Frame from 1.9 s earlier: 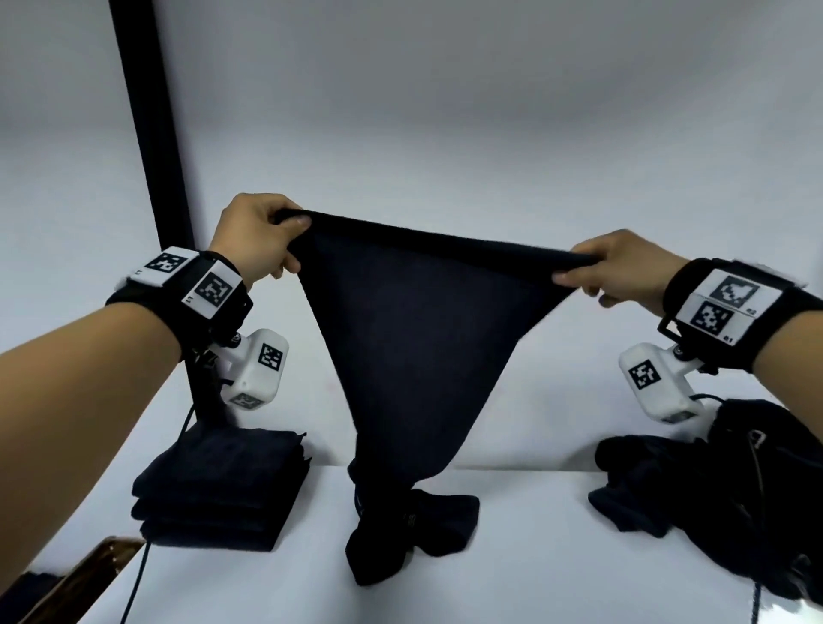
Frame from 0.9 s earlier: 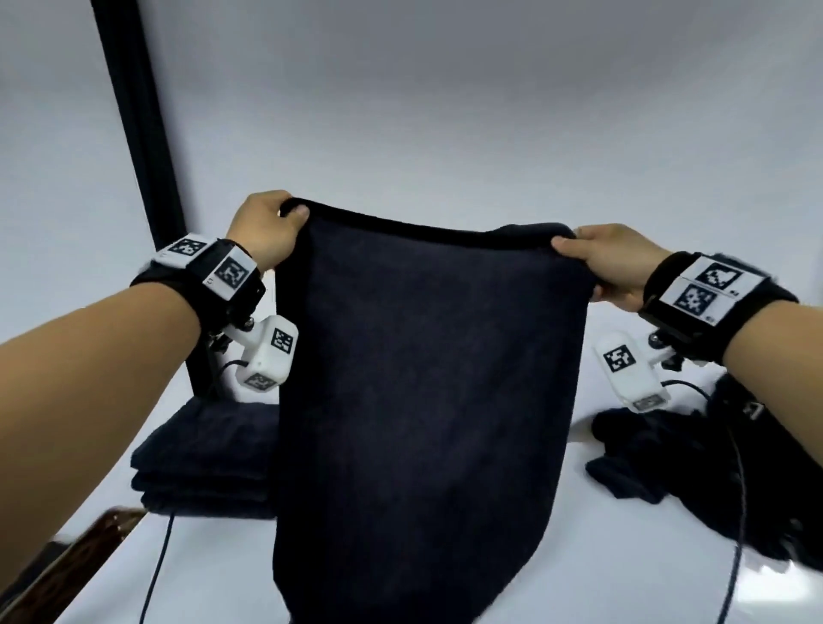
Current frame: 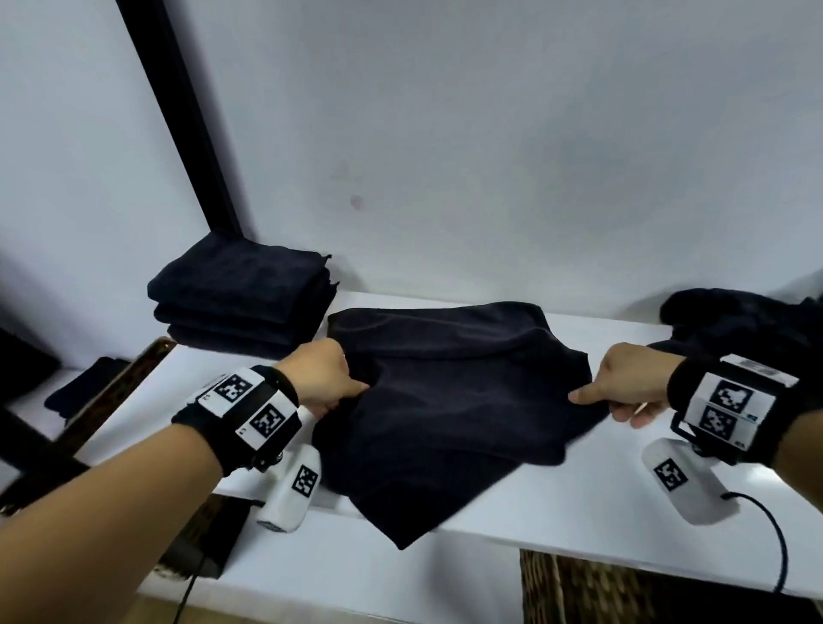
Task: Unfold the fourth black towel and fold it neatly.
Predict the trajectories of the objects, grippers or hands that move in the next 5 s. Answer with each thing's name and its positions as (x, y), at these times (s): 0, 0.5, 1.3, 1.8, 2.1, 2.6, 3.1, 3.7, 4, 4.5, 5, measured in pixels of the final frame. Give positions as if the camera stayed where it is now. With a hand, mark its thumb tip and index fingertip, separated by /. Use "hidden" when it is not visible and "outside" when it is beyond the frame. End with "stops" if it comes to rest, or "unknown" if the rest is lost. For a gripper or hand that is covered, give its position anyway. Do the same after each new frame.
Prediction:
black towel with white logo: (450, 405) (454, 403) (492, 265) (489, 242) (503, 264) (519, 209) (481, 260) (514, 206) (528, 219) (525, 204) (530, 295)
left hand: (366, 389)/(343, 393) (361, 381)/(348, 377) (357, 143)/(366, 122) (352, 65)/(377, 61) (379, 117)/(392, 85) (355, 45)/(361, 18) (343, 53)/(370, 21) (342, 53)/(356, 40) (346, 40)/(383, 32) (322, 11)/(345, 28) (330, 36)/(356, 32)
right hand: (574, 402)/(605, 401) (594, 400)/(591, 393) (664, 188)/(656, 160) (685, 155)/(676, 118) (709, 150)/(706, 126) (744, 79)/(746, 41) (666, 185)/(650, 171) (732, 99)/(731, 71) (745, 105)/(746, 87) (782, 100)/(797, 94) outside

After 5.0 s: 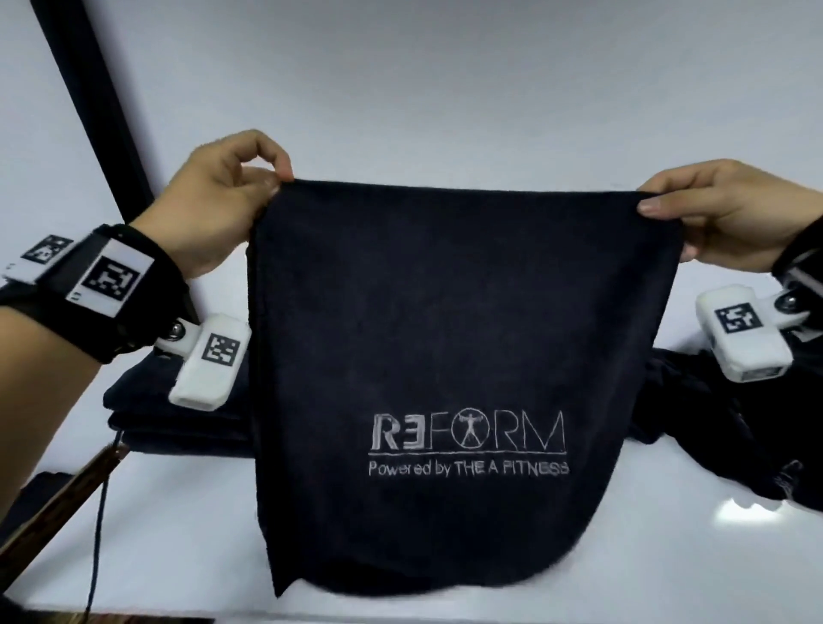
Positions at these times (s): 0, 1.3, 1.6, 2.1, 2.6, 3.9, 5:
black towel with white logo: (450, 380) (436, 485) (433, 489) (431, 510) (429, 465) (431, 467) (424, 486)
left hand: (276, 192)/(294, 193) (395, 530)/(398, 484) (370, 558)/(369, 544) (311, 570)/(321, 571) (405, 528)/(405, 482) (332, 539)/(323, 531) (261, 561)/(272, 564)
right hand: (638, 221)/(632, 223) (554, 564)/(541, 522) (559, 492)/(550, 494) (509, 605)/(521, 605) (548, 487)/(548, 479) (563, 563)/(514, 542) outside/(497, 602)

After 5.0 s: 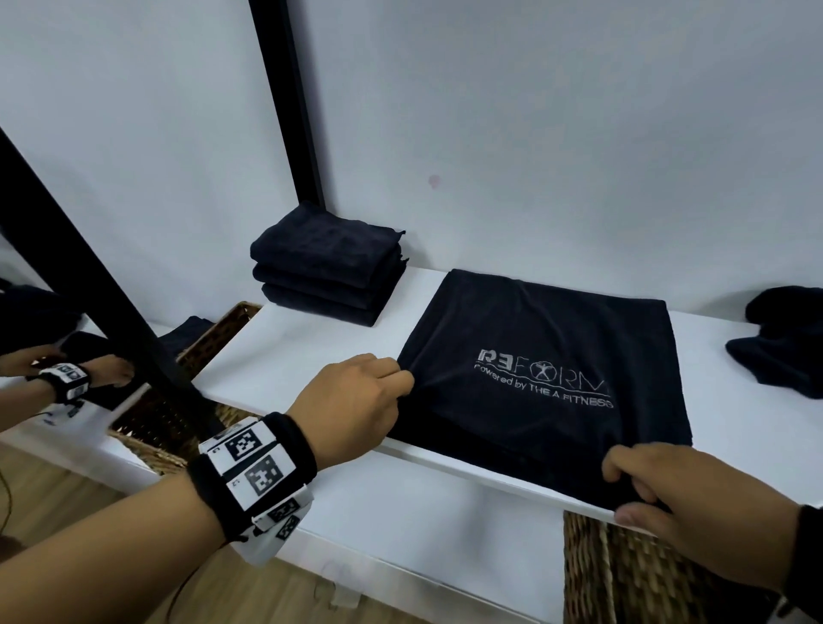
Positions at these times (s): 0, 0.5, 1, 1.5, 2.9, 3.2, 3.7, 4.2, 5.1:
black towel with white logo: (547, 376) (544, 380) (543, 385) (543, 384) (550, 399) (547, 399) (546, 400) (546, 401) (557, 389)
left hand: (383, 404)/(390, 410) (388, 410)/(384, 418) (369, 432)/(375, 443) (383, 446)/(385, 443) (367, 461)/(367, 465) (391, 510)/(417, 447) (398, 482)/(406, 452) (380, 464)/(397, 459) (445, 308)/(432, 318)
right hand: (606, 514)/(608, 493) (627, 482)/(637, 499) (628, 525)/(652, 500) (627, 529)/(650, 509) (781, 604)/(773, 566) (708, 603)/(690, 528) outside/(707, 565) outside/(724, 590) (684, 371)/(678, 377)

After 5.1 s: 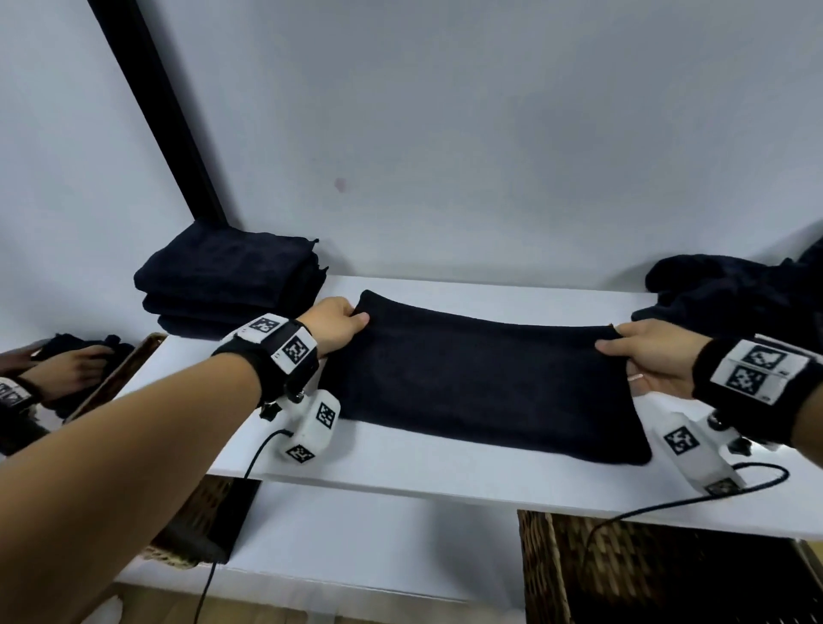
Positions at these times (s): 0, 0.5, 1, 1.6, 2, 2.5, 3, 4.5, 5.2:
black towel with white logo: (486, 383) (490, 383) (465, 448) (470, 391) (461, 379) (463, 387) (455, 409) (478, 372) (460, 386)
left hand: (368, 316)/(356, 328) (398, 367)/(377, 368) (444, 388)/(415, 339) (445, 388)/(435, 331) (432, 429)/(444, 354) (374, 497)/(401, 473) (393, 347)/(391, 353) (440, 376)/(443, 343) (447, 407)/(447, 354)
right hand: (597, 348)/(592, 355) (547, 381)/(523, 353) (455, 376)/(438, 341) (477, 340)/(478, 295) (491, 518)/(460, 445) (512, 478)/(474, 460) (509, 394)/(493, 394) (518, 345)/(522, 346) (438, 387)/(443, 332)

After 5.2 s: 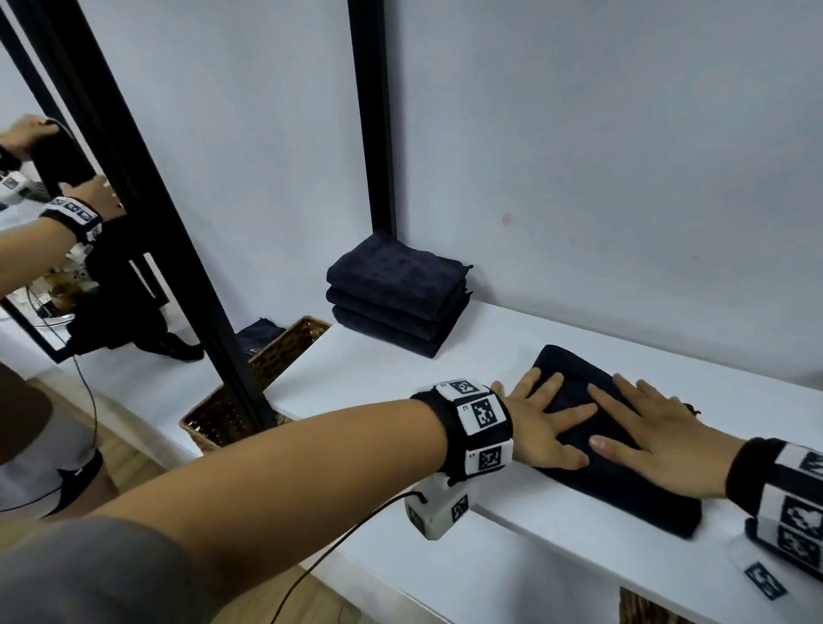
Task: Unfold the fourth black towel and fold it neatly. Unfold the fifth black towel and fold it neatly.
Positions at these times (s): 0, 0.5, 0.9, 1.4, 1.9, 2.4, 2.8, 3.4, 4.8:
black towel with white logo: (604, 444) (612, 438) (597, 425) (430, 226) (413, 255) (414, 257) (417, 263) (374, 243) hidden
left hand: (585, 462)/(591, 406) (537, 397)/(528, 381) (532, 392)/(531, 362) (390, 186)/(408, 180) (393, 248)/(374, 231) (406, 252)/(401, 235) (413, 259)/(408, 242) (463, 261)/(457, 256) outside
right hand: (588, 439)/(590, 383) (680, 476)/(727, 509) (644, 443)/(668, 450) (467, 240)/(486, 227) (427, 280)/(424, 272) (416, 281)/(426, 265) (413, 283)/(427, 264) (531, 310)/(533, 294) outside

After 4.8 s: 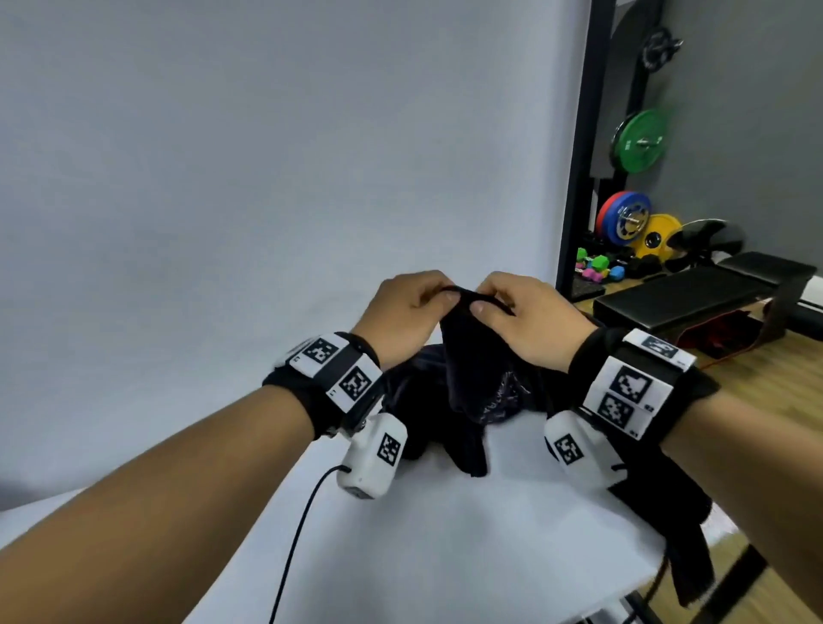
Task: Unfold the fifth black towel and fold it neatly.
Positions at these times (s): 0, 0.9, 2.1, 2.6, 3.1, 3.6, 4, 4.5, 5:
black towel with white logo: (486, 367) (386, 293) outside outside outside outside outside outside outside
left hand: (449, 295)/(456, 309) (197, 152)/(201, 135) outside outside unknown
right hand: (474, 304)/(477, 311) (451, 275)/(482, 280) outside unknown

